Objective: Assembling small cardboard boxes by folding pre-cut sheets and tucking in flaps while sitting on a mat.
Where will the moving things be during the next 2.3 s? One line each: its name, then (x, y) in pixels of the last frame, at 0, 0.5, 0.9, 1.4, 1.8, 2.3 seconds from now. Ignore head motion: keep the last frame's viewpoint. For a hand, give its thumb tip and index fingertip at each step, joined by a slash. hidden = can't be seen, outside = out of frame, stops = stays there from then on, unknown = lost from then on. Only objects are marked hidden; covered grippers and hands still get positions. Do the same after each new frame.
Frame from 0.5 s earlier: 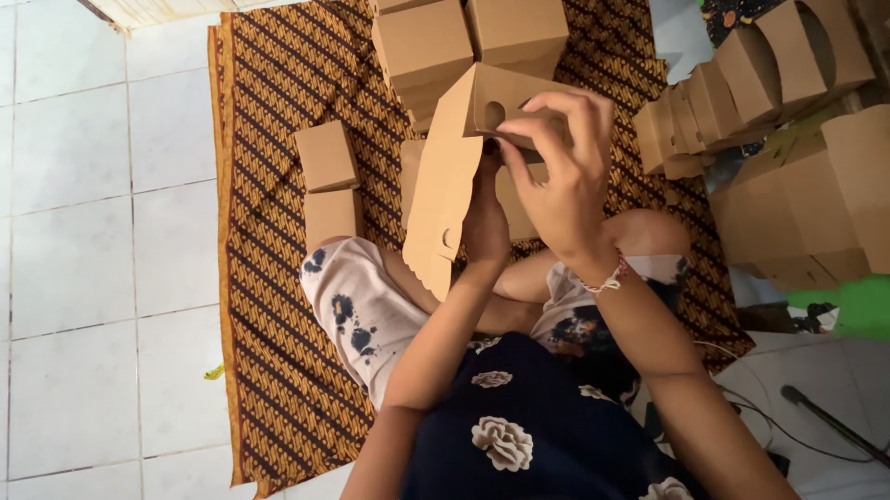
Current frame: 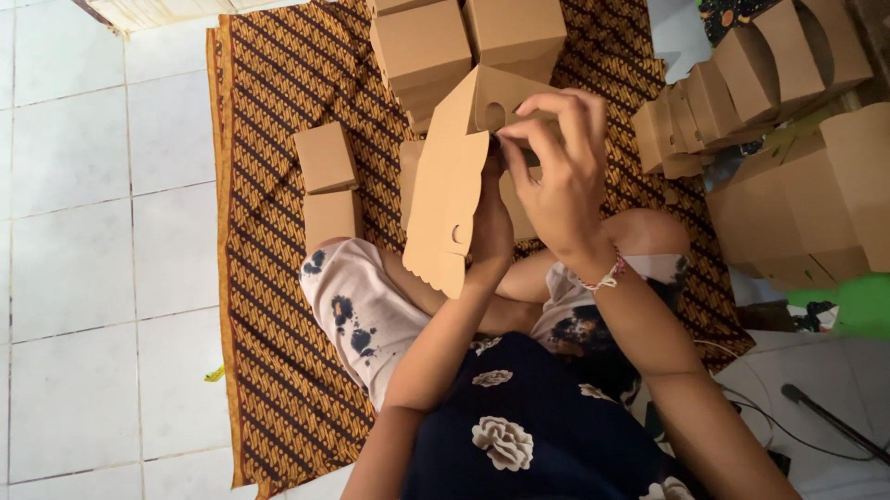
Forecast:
brown cardboard box with scalloped lid: (480, 156) (475, 153) (469, 134) (460, 130) (460, 151) (460, 156)
left hand: (491, 167)/(498, 148) (482, 153)/(493, 136) (454, 140)/(453, 133) (380, 145)/(392, 129) (379, 181)/(386, 175) (400, 188)/(414, 177)
right hand: (503, 135)/(509, 135) (490, 132)/(495, 143) (486, 155)/(472, 146) (581, 135)/(579, 87) (557, 134)/(580, 86) (571, 112)/(569, 91)

